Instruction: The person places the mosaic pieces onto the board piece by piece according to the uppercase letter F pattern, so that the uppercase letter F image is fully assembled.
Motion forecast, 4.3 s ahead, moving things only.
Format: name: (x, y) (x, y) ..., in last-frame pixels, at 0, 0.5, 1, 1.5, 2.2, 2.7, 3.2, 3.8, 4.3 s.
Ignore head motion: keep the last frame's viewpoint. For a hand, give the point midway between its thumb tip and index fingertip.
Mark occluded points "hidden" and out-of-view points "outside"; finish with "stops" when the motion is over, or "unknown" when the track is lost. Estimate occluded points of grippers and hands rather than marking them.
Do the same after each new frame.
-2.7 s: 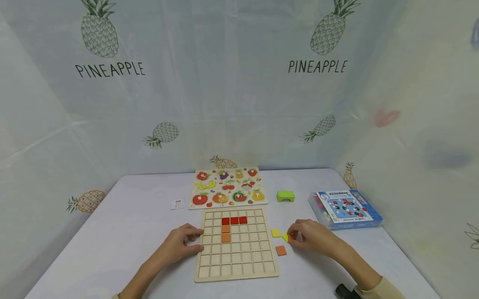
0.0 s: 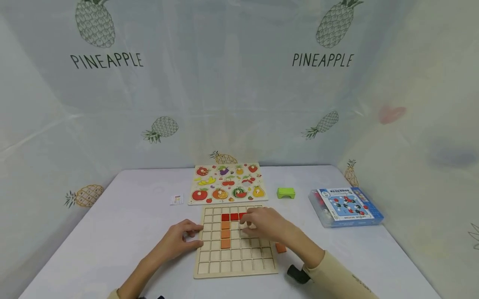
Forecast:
orange square mosaic tile: (281, 248) (281, 248) (280, 247) (280, 247) (277, 242) (261, 244) (240, 250) (226, 253) (225, 254)
right hand: (243, 232) (277, 241) (281, 251) (282, 252) (278, 247) (263, 249) (241, 255) (227, 257) (224, 259)

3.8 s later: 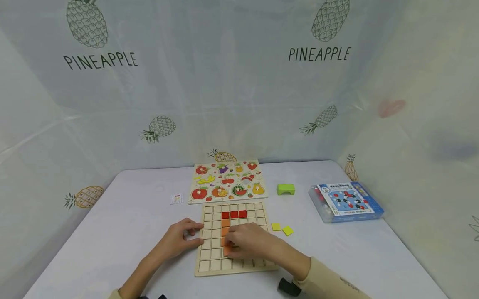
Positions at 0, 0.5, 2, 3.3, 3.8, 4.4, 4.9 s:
yellow square mosaic tile: (276, 226) (276, 226) (276, 228) (266, 227) (250, 230) (238, 231) (235, 232)
right hand: (227, 255) (225, 257) (278, 232) (268, 232) (252, 234) (238, 235) (236, 237)

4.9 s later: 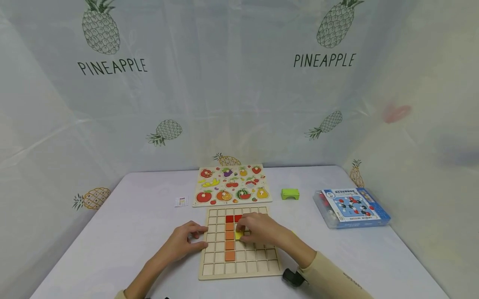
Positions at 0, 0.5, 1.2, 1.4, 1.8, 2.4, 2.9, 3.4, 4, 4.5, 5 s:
yellow square mosaic tile: hidden hidden hidden hidden (291, 239) (290, 234) (292, 236) (292, 236) (286, 233) (268, 232) (253, 233)
right hand: (240, 240) (239, 241) (242, 239) (247, 236) (276, 231) (292, 240) (295, 242) (295, 241) (288, 238) (269, 238) (254, 238)

